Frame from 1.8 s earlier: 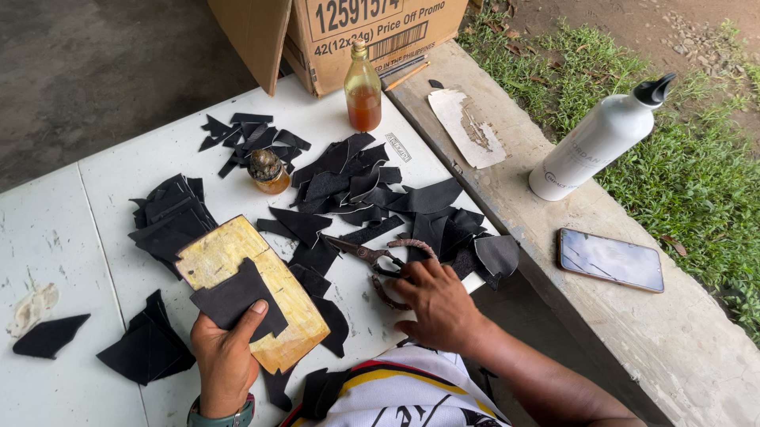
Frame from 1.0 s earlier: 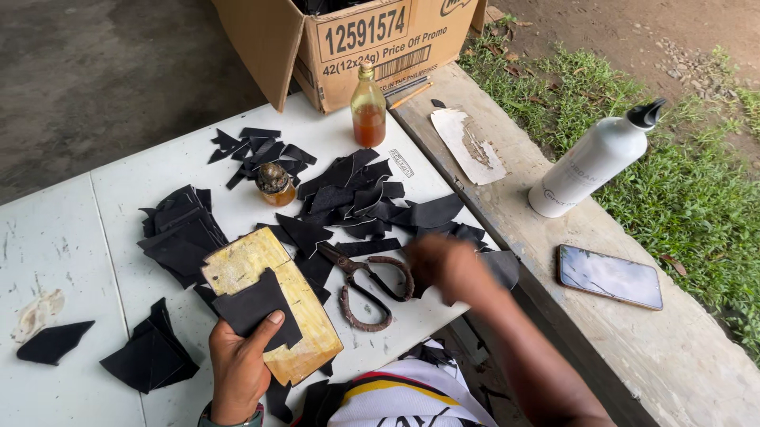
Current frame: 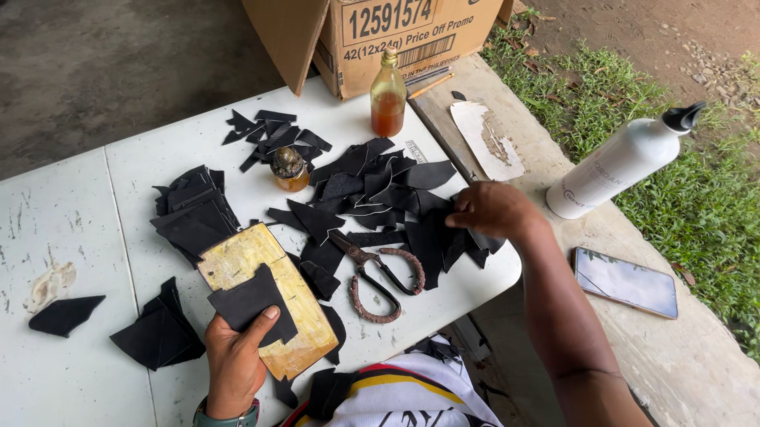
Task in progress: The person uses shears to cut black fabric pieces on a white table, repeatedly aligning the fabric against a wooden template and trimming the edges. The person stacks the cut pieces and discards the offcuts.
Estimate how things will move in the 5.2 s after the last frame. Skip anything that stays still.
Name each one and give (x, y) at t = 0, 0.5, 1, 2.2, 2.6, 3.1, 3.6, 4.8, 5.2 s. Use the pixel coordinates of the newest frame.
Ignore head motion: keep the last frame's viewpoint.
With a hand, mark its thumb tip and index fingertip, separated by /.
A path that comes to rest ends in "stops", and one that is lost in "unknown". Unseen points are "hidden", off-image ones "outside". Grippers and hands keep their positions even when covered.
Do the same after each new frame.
large black fabric scrap: (430, 241) (429, 223) (424, 256) (388, 280) stops
tapered black fabric piece: hidden hidden hidden (339, 199) (332, 222) (299, 248) (300, 279) (296, 289) (295, 294)
right hand: (449, 221)/(459, 207) (442, 195)/(441, 183) (415, 243)/(408, 225) (340, 212)/(333, 188) (334, 229)/(325, 202) (319, 256)/(320, 238) (319, 287)/(320, 282) (314, 280)/(310, 266) (316, 292)/(311, 271)

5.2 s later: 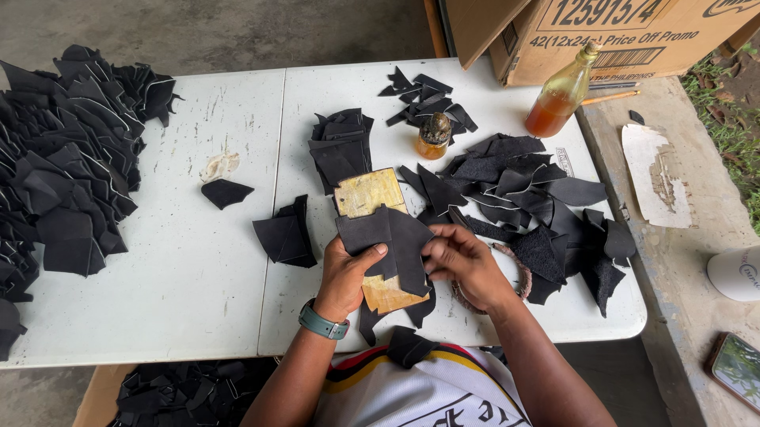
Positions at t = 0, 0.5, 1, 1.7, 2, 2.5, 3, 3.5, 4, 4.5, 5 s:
yellow wooden template: (381, 241) (393, 242) (384, 239) (394, 244) (395, 244) (398, 248) (397, 241) (400, 242) (393, 246) stops
notched black fabric piece: (365, 237) (379, 242) (369, 237) (379, 241) (378, 242) (384, 244) (384, 240) (387, 241) (378, 242) stops
tapered black fabric piece: (410, 247) (421, 243) (419, 244) (422, 247) (421, 244) (423, 246) (427, 236) (425, 238) (417, 244) stops
left hand: (384, 249)/(381, 228) (365, 234)/(382, 221) (387, 244)/(383, 228) (394, 250)/(392, 232) (394, 251)/(391, 232) (370, 233)/(389, 223) (353, 235)/(385, 221) (348, 235)/(386, 222) (392, 259)/(386, 228) (394, 260)/(388, 231) (383, 244)/(389, 230)
right hand: (432, 251)/(428, 233) (414, 293)/(427, 232) (415, 301)/(438, 232) (438, 244)/(438, 236) (442, 237)/(442, 224) (435, 261)/(443, 225) (405, 287)/(461, 214) (411, 288)/(466, 212) (432, 305)/(434, 258) (430, 302)/(432, 259) (425, 303)/(438, 252)

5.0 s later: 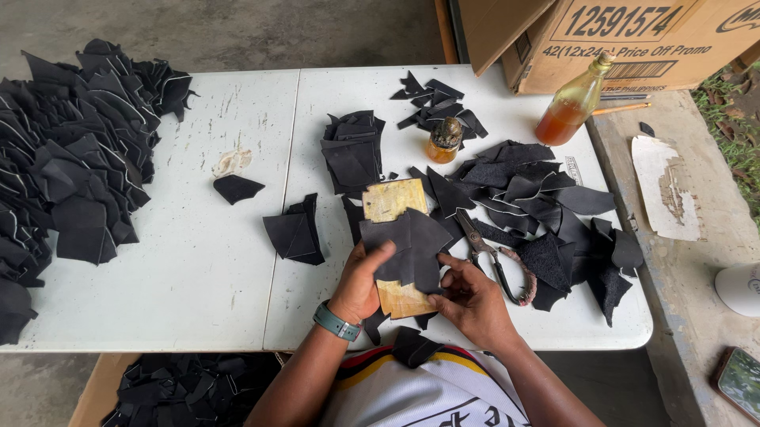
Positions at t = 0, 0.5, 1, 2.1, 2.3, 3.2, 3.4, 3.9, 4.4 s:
yellow wooden template: (401, 248) (404, 247) (402, 247) (361, 236) (370, 235) (379, 241) (391, 245) (408, 251) (404, 250)
notched black fabric piece: (387, 244) (388, 246) (385, 247) (347, 234) (356, 233) (364, 237) (375, 241) (390, 245) (387, 245)
tapered black fabric piece: (427, 247) (430, 243) (425, 245) (449, 287) stops
narrow black fabric piece: hidden hidden hidden hidden hidden (523, 175) (496, 205) (430, 244) (426, 246)
left hand: (390, 245)/(396, 231) (345, 224)/(394, 220) (345, 226)/(391, 219) (359, 239)/(357, 220) (368, 238)/(366, 220) (375, 244)/(374, 223) (388, 248)/(387, 227) (405, 253)/(402, 231) (403, 252)/(399, 231)
right hand: (430, 305)/(444, 255) (466, 268)/(451, 247) (472, 266)/(450, 247) (508, 196)/(503, 186) (530, 147)/(523, 129) (530, 187)/(552, 193) (504, 217)/(528, 185) (438, 243)/(447, 212) (443, 261)/(444, 250)

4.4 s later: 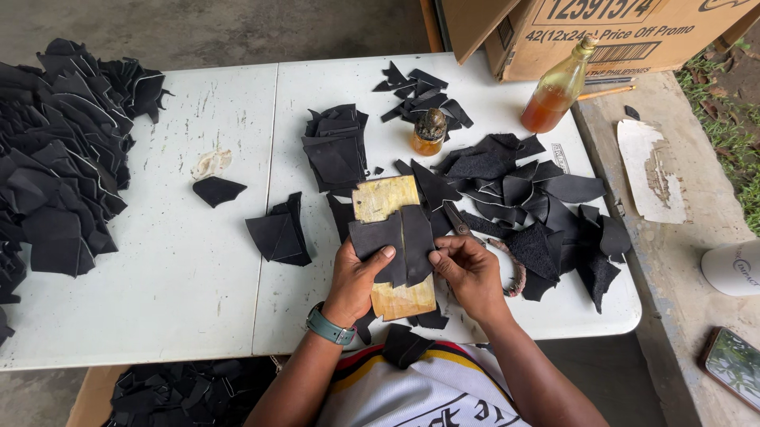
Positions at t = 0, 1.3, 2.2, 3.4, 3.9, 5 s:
notched black fabric piece: (376, 244) (384, 247) (392, 244) (345, 277) (267, 238) (259, 243)
narrow black fabric piece: (417, 243) (427, 250) (427, 248) (374, 276) (281, 241) hidden
left hand: (392, 250)/(388, 229) (331, 227)/(391, 223) (384, 237)/(363, 215) (363, 280)/(363, 268) (279, 239)/(243, 221) (383, 266)/(371, 245)
right hand: (434, 257)/(435, 246) (425, 301)/(435, 242) (434, 269)/(447, 248) (385, 283)/(378, 272) (401, 290)/(400, 285) (453, 224)/(470, 190)

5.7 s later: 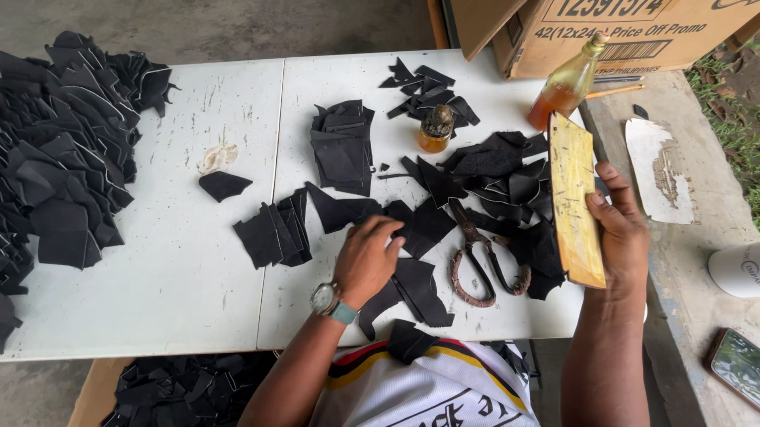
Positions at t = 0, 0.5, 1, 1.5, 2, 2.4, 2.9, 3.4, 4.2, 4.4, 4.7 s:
yellow wooden template: (577, 199) (545, 210) (479, 238) (445, 242) (445, 244) (444, 248) (416, 237) (363, 215) (327, 208) (318, 208) (333, 217)
tapered black fabric piece: (422, 293) (422, 293) (422, 293) (422, 293) (422, 293) (422, 293) (422, 293) (422, 293) (430, 288) (474, 248) (464, 240)
squarish black fabric piece: (425, 228) (441, 225) (429, 231) (426, 237) (428, 242) (426, 245) (400, 235) (347, 220) (313, 215) (304, 215) (320, 221)
left hand: (402, 241)/(400, 226) (433, 224)/(423, 218) (410, 218)/(408, 218) (408, 224)/(405, 230) (410, 229)/(407, 232) (417, 240)/(417, 229) (402, 229)/(407, 215) (350, 215)/(351, 200) (315, 209)/(316, 193) (306, 209)/(308, 194) (322, 214)/(323, 197)
right hand: (590, 199)/(598, 171) (567, 206)/(574, 180) (504, 229)/(498, 214) (469, 237)/(466, 216) (469, 235)/(467, 217) (446, 253)/(459, 217) (498, 232)/(498, 214) (523, 229)/(527, 216) (446, 271)/(458, 265) (495, 237)/(500, 231) (462, 250)/(475, 224)

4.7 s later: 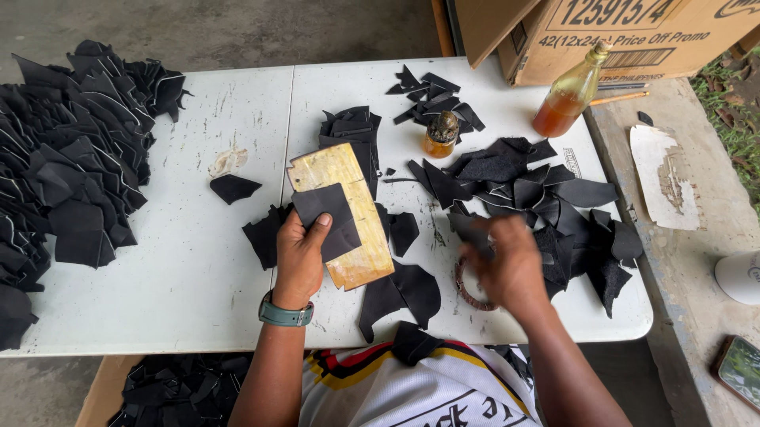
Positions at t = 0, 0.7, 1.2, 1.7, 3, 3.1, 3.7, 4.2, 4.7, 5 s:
yellow wooden template: (340, 217) (334, 205) (389, 235) (401, 239) (400, 241) (400, 241) (404, 248) (403, 255) stops
squarish black fabric piece: (327, 221) (322, 213) (373, 236) (385, 238) (385, 240) (386, 241) (389, 242) (389, 250) (403, 264) (283, 250)
curved black fabric piece: (418, 292) (481, 236) (440, 225) (427, 229) (426, 231) (427, 231) (424, 235) (425, 237) (416, 236) (298, 237)
left hand: (329, 214)/(330, 197) (322, 206)/(321, 193) (375, 229)/(379, 214) (387, 232)/(391, 220) (387, 235)/(391, 223) (387, 235)/(391, 224) (390, 239)/(373, 212) (389, 239)/(387, 226) (408, 254)/(402, 245) (289, 242)/(275, 224)
right hand: (465, 250)/(479, 225) (488, 248)/(485, 239) (453, 241)/(451, 229) (439, 243)/(442, 226) (460, 229)/(448, 223) (460, 229)/(448, 223) (432, 250)/(445, 229) (444, 243)/(445, 225) (421, 268)/(415, 255) (424, 268)/(420, 255)

